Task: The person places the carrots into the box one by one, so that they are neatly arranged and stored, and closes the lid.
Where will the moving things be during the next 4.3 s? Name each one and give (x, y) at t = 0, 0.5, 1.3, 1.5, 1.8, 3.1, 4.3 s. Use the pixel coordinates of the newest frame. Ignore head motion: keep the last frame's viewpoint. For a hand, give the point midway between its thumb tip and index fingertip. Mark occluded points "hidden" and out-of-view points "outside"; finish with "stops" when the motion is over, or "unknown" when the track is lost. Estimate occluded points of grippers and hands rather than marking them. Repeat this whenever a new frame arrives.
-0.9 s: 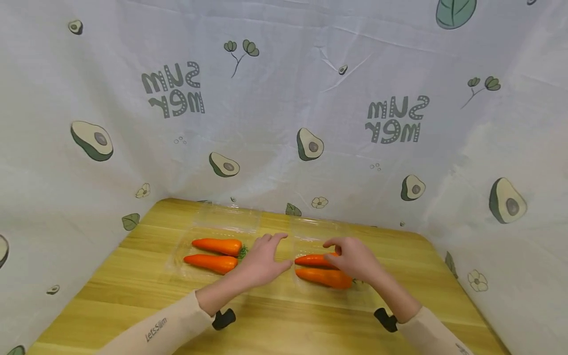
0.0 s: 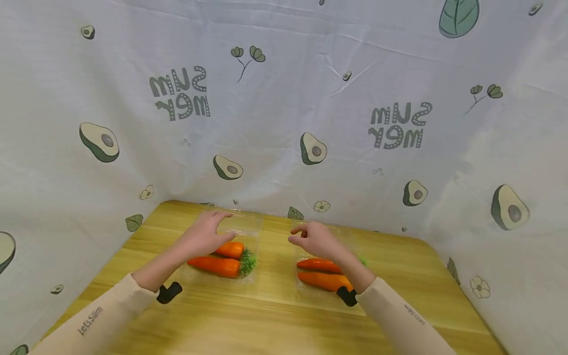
left hand: (242, 226) (211, 214) (205, 220) (206, 224) (207, 223) (204, 217) (198, 219)
right hand: (299, 238) (284, 228) (275, 230) (273, 231) (270, 232) (272, 225) (268, 222)

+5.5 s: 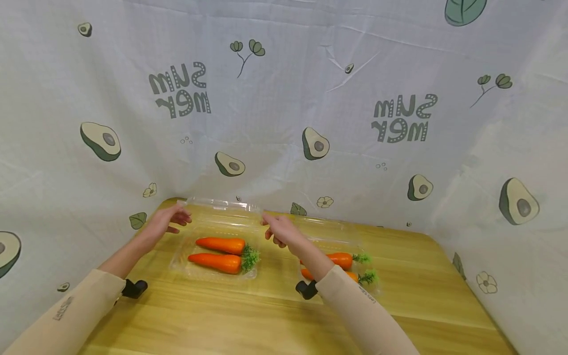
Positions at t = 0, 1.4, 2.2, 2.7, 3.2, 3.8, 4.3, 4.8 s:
left hand: (195, 210) (188, 238) (184, 262) (186, 270) stops
right hand: (270, 222) (266, 241) (268, 251) (266, 258) (264, 268) (261, 271) (261, 275) (258, 279)

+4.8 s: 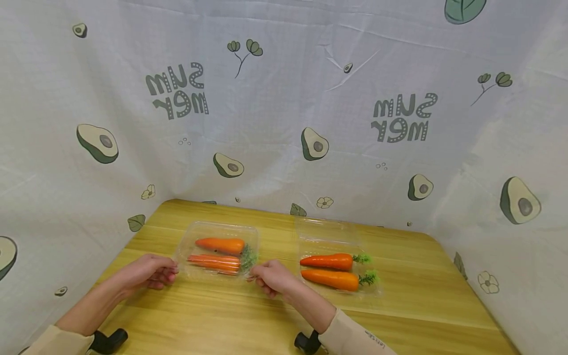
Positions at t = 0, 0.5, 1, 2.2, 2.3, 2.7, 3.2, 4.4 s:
left hand: (186, 272) (186, 271) (187, 269) (205, 236) (213, 236) (248, 237) (284, 233) (321, 221)
right hand: (257, 281) (256, 281) (255, 279) (282, 275) (284, 271) (295, 262) (312, 255) (347, 243)

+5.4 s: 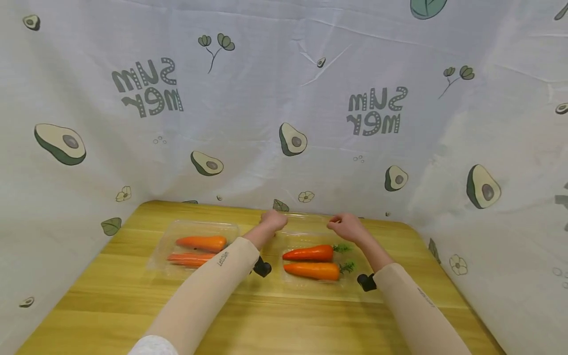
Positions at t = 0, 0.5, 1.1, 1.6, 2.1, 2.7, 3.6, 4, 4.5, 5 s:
left hand: (289, 220) (288, 227) (288, 226) (288, 221) (288, 214) (294, 209) (295, 212) (294, 213) (293, 217) (292, 228)
right hand: (340, 226) (348, 225) (349, 232) (350, 229) (352, 225) (357, 227) (364, 229) (366, 231) (365, 238) (367, 243)

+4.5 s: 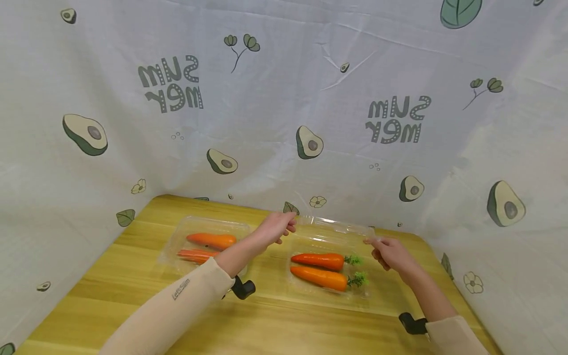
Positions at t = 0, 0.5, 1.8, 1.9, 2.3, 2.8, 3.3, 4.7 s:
left hand: (306, 221) (305, 233) (306, 257) (305, 258) (302, 258) (302, 268) (304, 281) (307, 282)
right hand: (378, 247) (380, 253) (379, 263) (379, 264) (378, 268) (378, 272) (379, 278) (377, 291)

